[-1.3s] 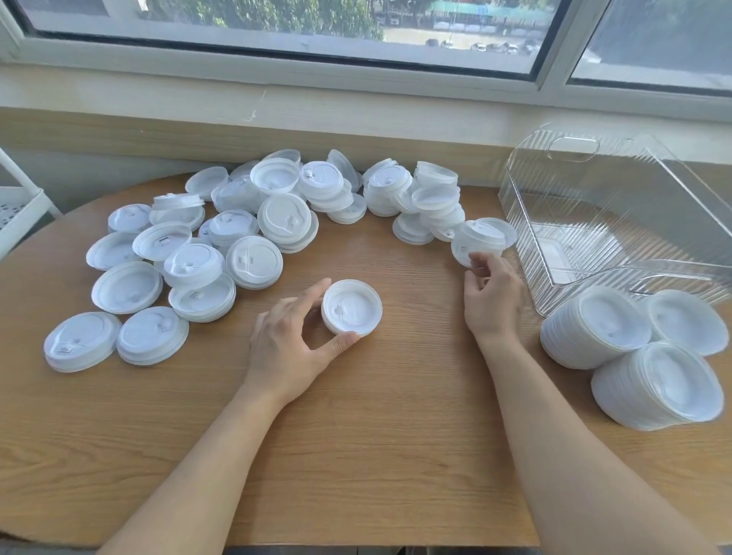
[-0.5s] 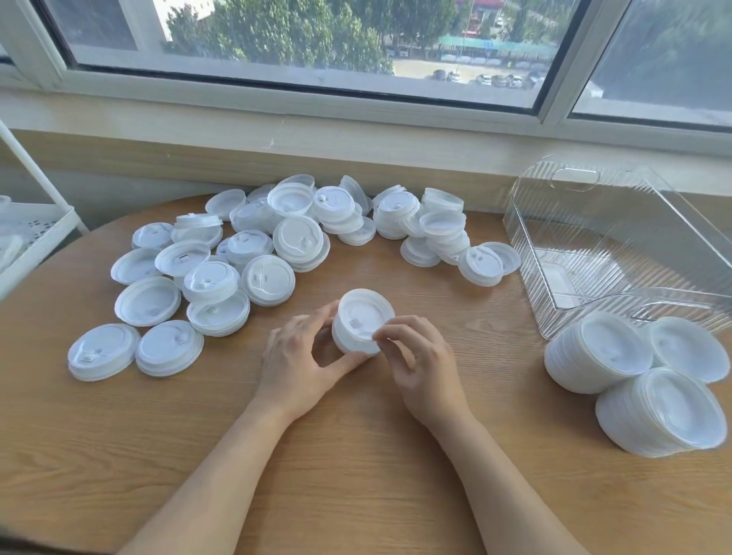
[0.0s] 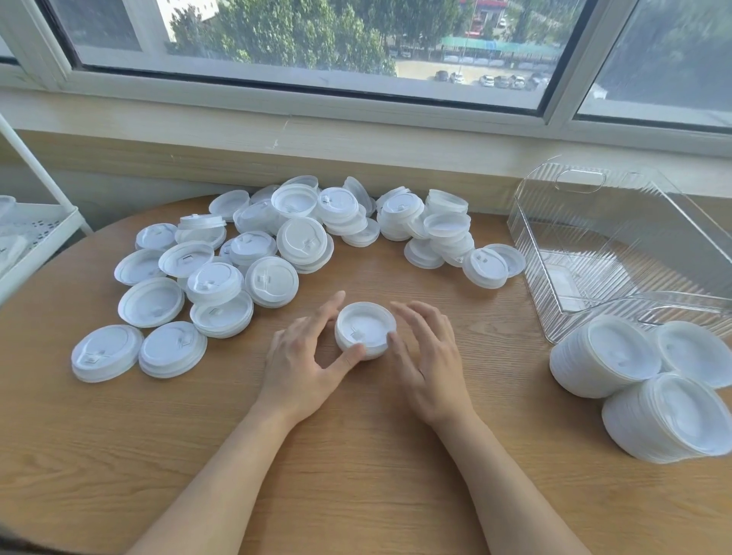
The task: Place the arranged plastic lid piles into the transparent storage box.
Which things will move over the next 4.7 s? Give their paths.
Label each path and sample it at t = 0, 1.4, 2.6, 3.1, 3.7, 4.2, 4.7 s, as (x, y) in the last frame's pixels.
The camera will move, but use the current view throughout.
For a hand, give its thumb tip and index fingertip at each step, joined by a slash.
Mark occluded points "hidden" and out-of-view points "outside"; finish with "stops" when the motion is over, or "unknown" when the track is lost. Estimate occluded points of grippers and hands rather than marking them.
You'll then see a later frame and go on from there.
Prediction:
white plastic cup lid: (485, 267) (483, 266) (418, 314) (405, 319) (364, 322) stops
left hand: (362, 344)/(341, 294) (350, 334)/(339, 299) (368, 356)/(341, 302) (365, 356)/(342, 303) (364, 357)/(340, 300) (360, 346)/(343, 299) (356, 343)/(339, 298)
right hand: (392, 332)/(391, 308) (466, 282)/(501, 260) (404, 338)/(432, 287) (387, 343)/(429, 279) (341, 343)/(374, 273) (372, 326)/(382, 293) (376, 324)/(383, 292)

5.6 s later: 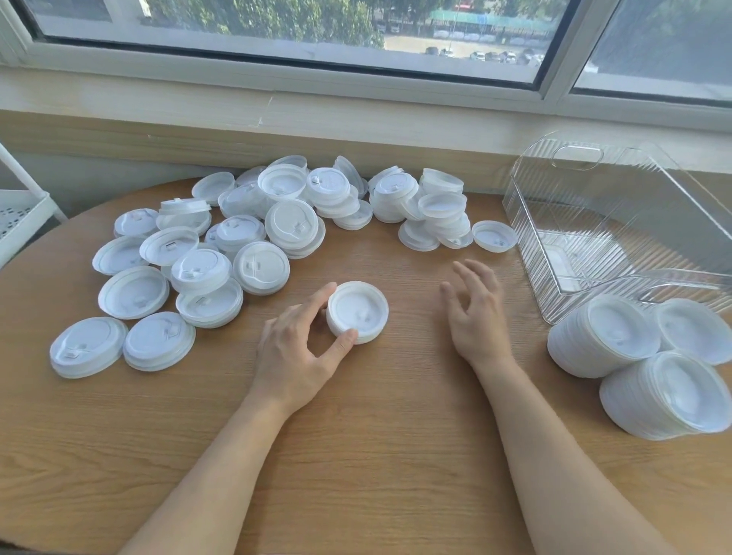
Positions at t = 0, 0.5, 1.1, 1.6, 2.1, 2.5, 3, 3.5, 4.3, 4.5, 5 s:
white plastic cup lid: (494, 236) (493, 233) (482, 247) (366, 295) (361, 307) (359, 309) (356, 308) (378, 282) (378, 282) (378, 282) hidden
white plastic cup lid: (441, 205) (441, 205) (441, 205) (441, 205) (441, 205) (441, 205) (441, 205) (441, 205) (445, 206) (412, 244) (380, 280)
left hand: (353, 331)/(334, 286) (351, 330)/(332, 286) (351, 330)/(332, 286) (353, 334)/(334, 287) (353, 328)/(336, 282) (350, 329)/(337, 287) (350, 332)/(334, 286) (365, 299)/(351, 260) (379, 315)/(351, 260) (378, 311)/(353, 261) (378, 308)/(353, 259)
right hand: (444, 284)/(454, 266) (483, 265)/(486, 248) (477, 293)/(472, 268) (392, 345)/(374, 327) (391, 320)/(388, 289) (380, 314)/(380, 286) (373, 318)/(378, 286) (447, 245)/(452, 230) (454, 224)/(449, 226) (422, 268)/(419, 268) (398, 296)/(397, 298)

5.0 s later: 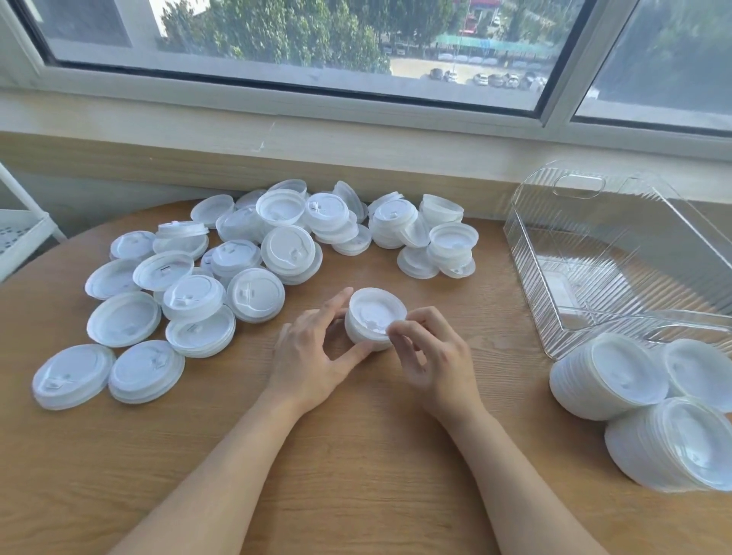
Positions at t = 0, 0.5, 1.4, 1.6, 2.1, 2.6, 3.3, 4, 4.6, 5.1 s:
white plastic cup lid: (453, 238) (453, 238) (453, 238) (453, 238) (453, 238) (453, 238) (453, 237) (379, 300) (377, 312) (376, 314)
left hand: (374, 342)/(350, 289) (355, 323)/(353, 287) (359, 326)/(353, 289) (357, 327)/(352, 291) (354, 326)/(352, 291) (352, 328)/(349, 293) stops
right hand: (395, 329)/(394, 331) (398, 318)/(398, 288) (378, 337)/(400, 287) (379, 335)/(401, 291) (378, 336)/(395, 295) (375, 338)/(393, 295) (461, 255)/(459, 247) (396, 329)/(387, 319) (397, 319)/(396, 287) (389, 321)/(395, 292)

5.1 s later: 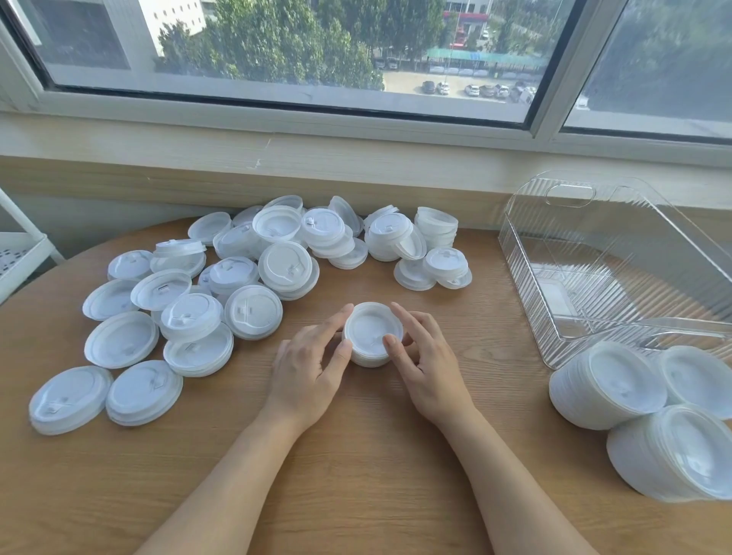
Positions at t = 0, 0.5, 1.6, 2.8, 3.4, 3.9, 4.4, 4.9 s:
white plastic cup lid: (445, 263) (445, 263) (445, 263) (385, 319) (370, 327) stops
left hand: (346, 339)/(351, 305) (346, 338)/(350, 302) (365, 350)/(348, 303) (376, 361)/(346, 301) (368, 351)/(347, 299) (362, 346)/(348, 300) (364, 349)/(348, 307) (374, 360)/(344, 300)
right hand: (386, 335)/(392, 305) (382, 341)/(388, 308) (428, 274)/(467, 246) (366, 334)/(384, 280) (392, 332)/(393, 301) (386, 332)/(385, 303) (380, 339)/(383, 309) (457, 294)/(461, 280)

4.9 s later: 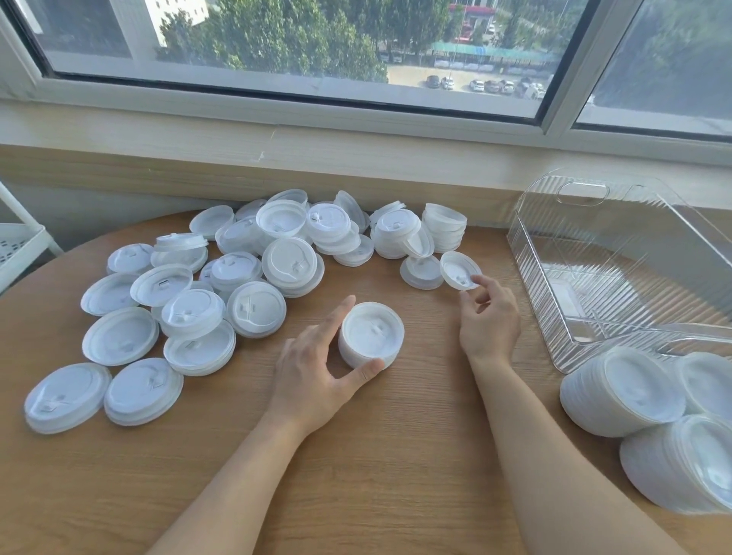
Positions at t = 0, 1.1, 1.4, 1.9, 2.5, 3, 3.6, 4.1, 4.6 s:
white plastic cup lid: (460, 270) (378, 328) (378, 329) (377, 330) (377, 331) (374, 331) (371, 334) (375, 329) (375, 329)
left hand: (382, 362)/(350, 299) (388, 367)/(352, 298) (386, 369)/(351, 298) (369, 347)/(356, 300) (370, 350)/(355, 301) (374, 352)/(356, 304) (372, 356)/(355, 307) (381, 361)/(353, 302) (379, 360)/(350, 301)
right hand: (465, 294)/(470, 279) (400, 352)/(396, 350) (400, 351)/(393, 349) (408, 335)/(403, 301) (408, 336)/(402, 303) (406, 336)/(399, 304) (397, 341)/(392, 309) (426, 288)/(431, 271) (415, 253)/(415, 248)

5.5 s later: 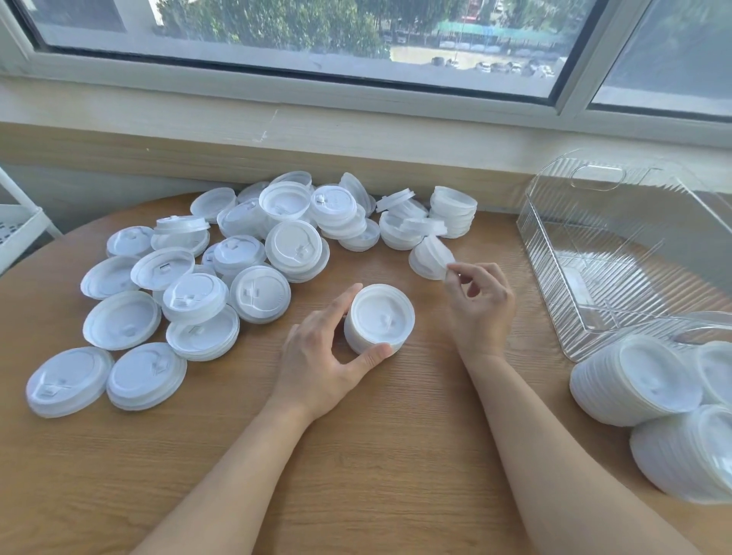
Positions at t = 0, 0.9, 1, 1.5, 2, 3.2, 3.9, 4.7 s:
white plastic cup lid: (436, 254) (420, 296) (422, 295) (427, 297) (429, 297) (390, 302) (383, 313) (382, 311)
left hand: (389, 345)/(359, 286) (388, 346)/(358, 287) (389, 346)/(359, 287) (388, 346)/(358, 287) (389, 347)/(359, 287) (390, 349)/(357, 286) (372, 329)/(360, 284) (367, 327)/(354, 280)
right hand: (451, 273)/(446, 269) (422, 323)/(421, 323) (423, 322)/(422, 323) (442, 310)/(440, 310) (438, 315)/(434, 315) (409, 330)/(407, 329) (408, 315)/(403, 286) (415, 305)/(419, 278)

